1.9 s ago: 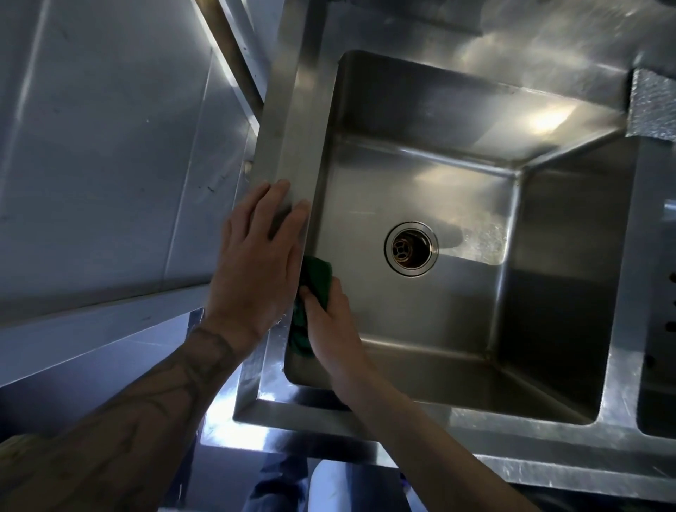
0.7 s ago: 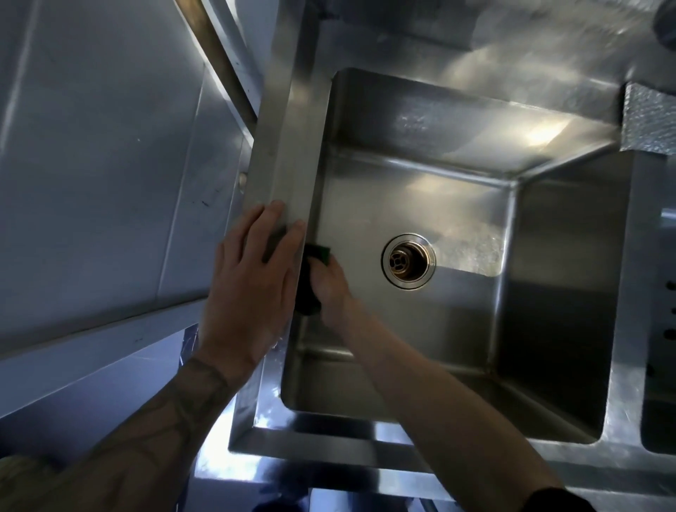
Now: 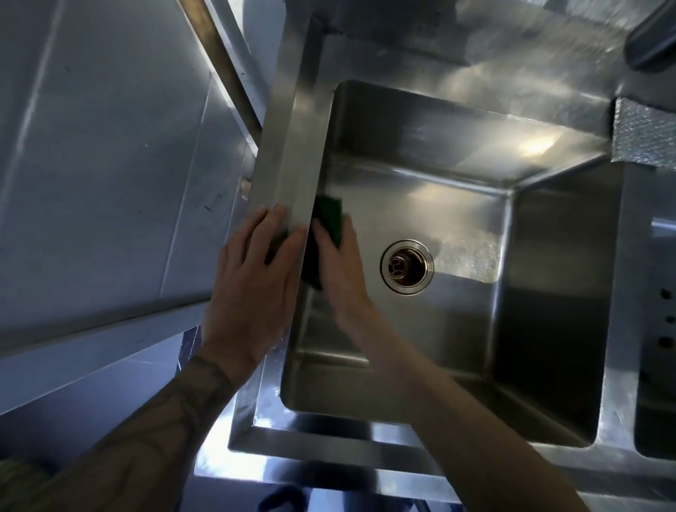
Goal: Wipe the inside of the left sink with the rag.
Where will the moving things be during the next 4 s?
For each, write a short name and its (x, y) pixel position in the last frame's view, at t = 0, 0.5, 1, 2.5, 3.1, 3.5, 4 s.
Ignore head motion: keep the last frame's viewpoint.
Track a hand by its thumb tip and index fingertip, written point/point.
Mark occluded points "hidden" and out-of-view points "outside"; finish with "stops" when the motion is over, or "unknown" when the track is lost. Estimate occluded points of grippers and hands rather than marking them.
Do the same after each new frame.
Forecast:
green rag: (325, 227) (314, 341) (317, 369) (394, 395) (407, 387) (419, 389) (443, 391)
left hand: (295, 257)/(292, 227) (285, 279)/(285, 258) (285, 407)/(255, 378) (294, 401)/(262, 380) stops
right hand: (309, 219)/(310, 215) (305, 346)/(303, 333) (314, 382)/(307, 368) (398, 406)/(401, 408) (402, 394)/(403, 391) (416, 397)/(421, 394) (443, 407)/(443, 401)

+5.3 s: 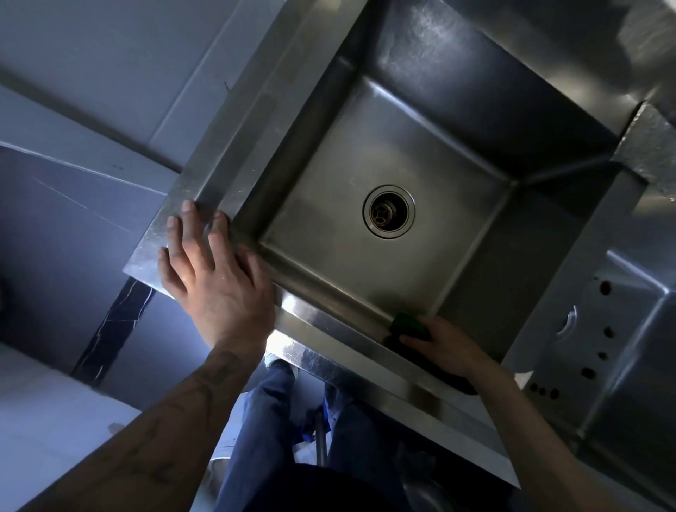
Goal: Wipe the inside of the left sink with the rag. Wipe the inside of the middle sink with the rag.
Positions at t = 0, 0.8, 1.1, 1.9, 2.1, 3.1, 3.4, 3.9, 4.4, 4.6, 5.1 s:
green rag: (412, 335) (277, 253) (400, 327) (397, 256) (437, 268) (466, 304) (473, 304) (466, 303) (510, 285) (478, 289) (513, 269)
left hand: (236, 248)/(213, 221) (234, 250)/(213, 221) (238, 257)/(214, 223) (392, 276)/(399, 272) (437, 270)/(424, 283) (475, 302)/(455, 300) (481, 307)/(459, 305) (474, 304)/(455, 302) (506, 292)/(502, 294) (490, 287)/(473, 285) (513, 267)/(514, 271)
right hand: (401, 340)/(402, 335) (266, 268)/(270, 267) (389, 335)/(386, 331) (382, 256)/(383, 261) (469, 260)/(421, 254) (555, 330)/(562, 319) (554, 331)/(558, 323) (551, 330)/(550, 323) stops

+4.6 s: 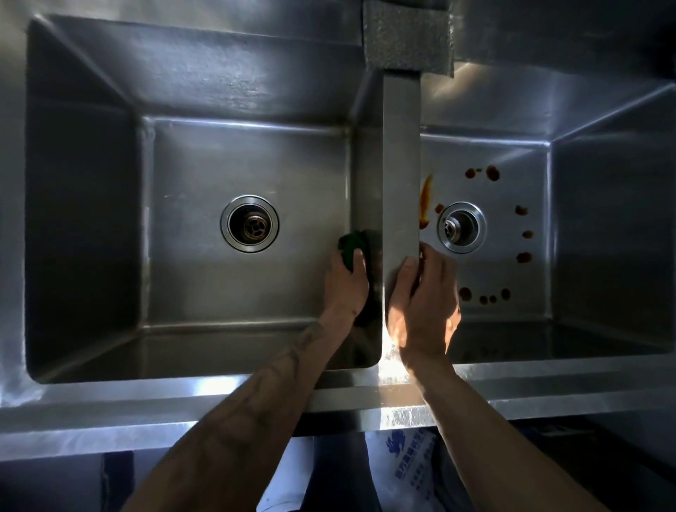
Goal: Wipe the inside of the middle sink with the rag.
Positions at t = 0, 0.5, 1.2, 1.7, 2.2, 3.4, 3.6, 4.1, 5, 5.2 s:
green rag: (355, 252) (363, 218) (361, 181) (369, 101) (361, 115) (348, 266) (352, 276) (366, 202) (439, 172) (504, 181)
left hand: (359, 245)/(353, 250) (361, 217)/(366, 220) (362, 178)/(360, 184) (366, 114)/(367, 117) (365, 117)/(361, 120) (356, 274)/(341, 268) (360, 284)/(348, 274) (369, 200)/(366, 200) (441, 174)/(423, 159) (526, 176)/(483, 167)
right hand: (413, 259)/(417, 250) (415, 258)/(417, 253) (415, 259)/(417, 254) (413, 258)/(415, 254) (414, 260)/(415, 253) (414, 260)/(416, 253) (414, 260)/(417, 253) (413, 261)/(414, 255) (442, 254)/(439, 242) (535, 228)/(521, 206)

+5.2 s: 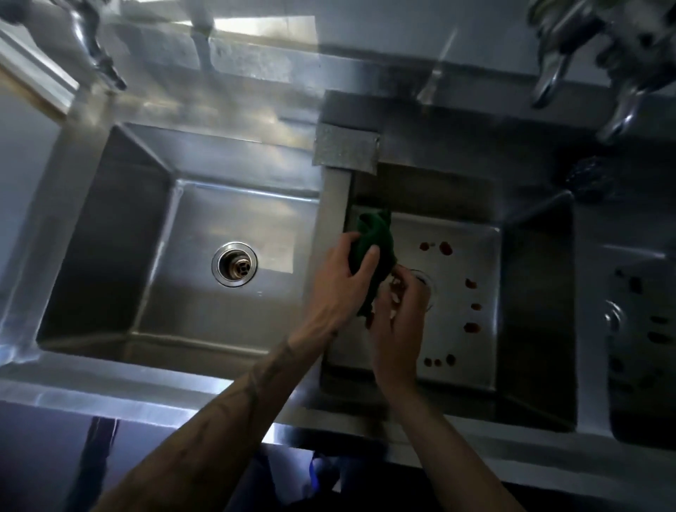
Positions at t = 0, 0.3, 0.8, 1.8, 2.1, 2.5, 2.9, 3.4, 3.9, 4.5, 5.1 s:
green rag: (373, 248) (404, 251) (389, 212) (361, 230) (370, 215) (371, 221) (374, 226) (356, 246) (356, 280) (369, 242) (356, 287)
left hand: (378, 245)/(366, 237) (393, 242)/(401, 243) (341, 229)/(335, 207) (339, 232)/(335, 207) (339, 231)/(334, 208) (339, 231)/(334, 207) (337, 241)/(333, 214) stops
right hand: (387, 283)/(392, 268) (387, 269)/(412, 247) (395, 226)/(409, 215) (353, 244)/(361, 232) (364, 227)/(374, 218) (365, 234)/(372, 224) (374, 230)/(382, 221) (352, 259)/(355, 247) (356, 289)/(353, 276) (370, 250)/(376, 239) (361, 297)/(358, 282)

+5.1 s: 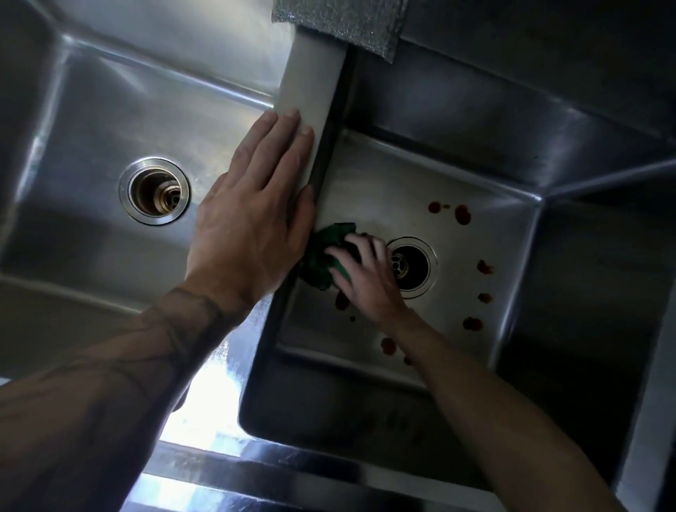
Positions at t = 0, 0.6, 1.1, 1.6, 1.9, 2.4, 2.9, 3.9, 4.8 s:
green rag: (331, 251) (346, 207) (330, 247) (311, 302) (328, 245) (309, 310) (319, 318) (347, 256) (357, 306)
right hand: (335, 265)/(334, 245) (341, 225)/(350, 207) (319, 269)/(326, 250) (317, 314)/(313, 295) (311, 272)/(319, 250) (315, 326)/(308, 306) (324, 342)/(315, 321) (346, 274)/(355, 258) (358, 321)/(370, 301)

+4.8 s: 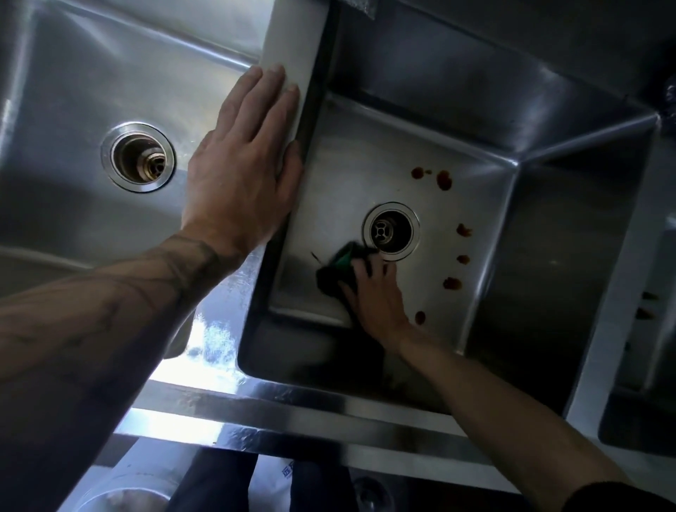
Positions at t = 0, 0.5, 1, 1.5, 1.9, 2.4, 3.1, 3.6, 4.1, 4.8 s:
green rag: (344, 269) (347, 288) (360, 266) (363, 260) (372, 265) (372, 297) (385, 287) (387, 301) (394, 276) (410, 269)
right hand: (345, 283)/(357, 264) (355, 303)/(354, 279) (364, 279)/(368, 255) (368, 273)/(376, 249) (377, 277)/(385, 254) (379, 312)/(379, 284) (385, 301)/(395, 274) (392, 314)/(399, 285) (398, 285)/(404, 261) (414, 279)/(423, 258)

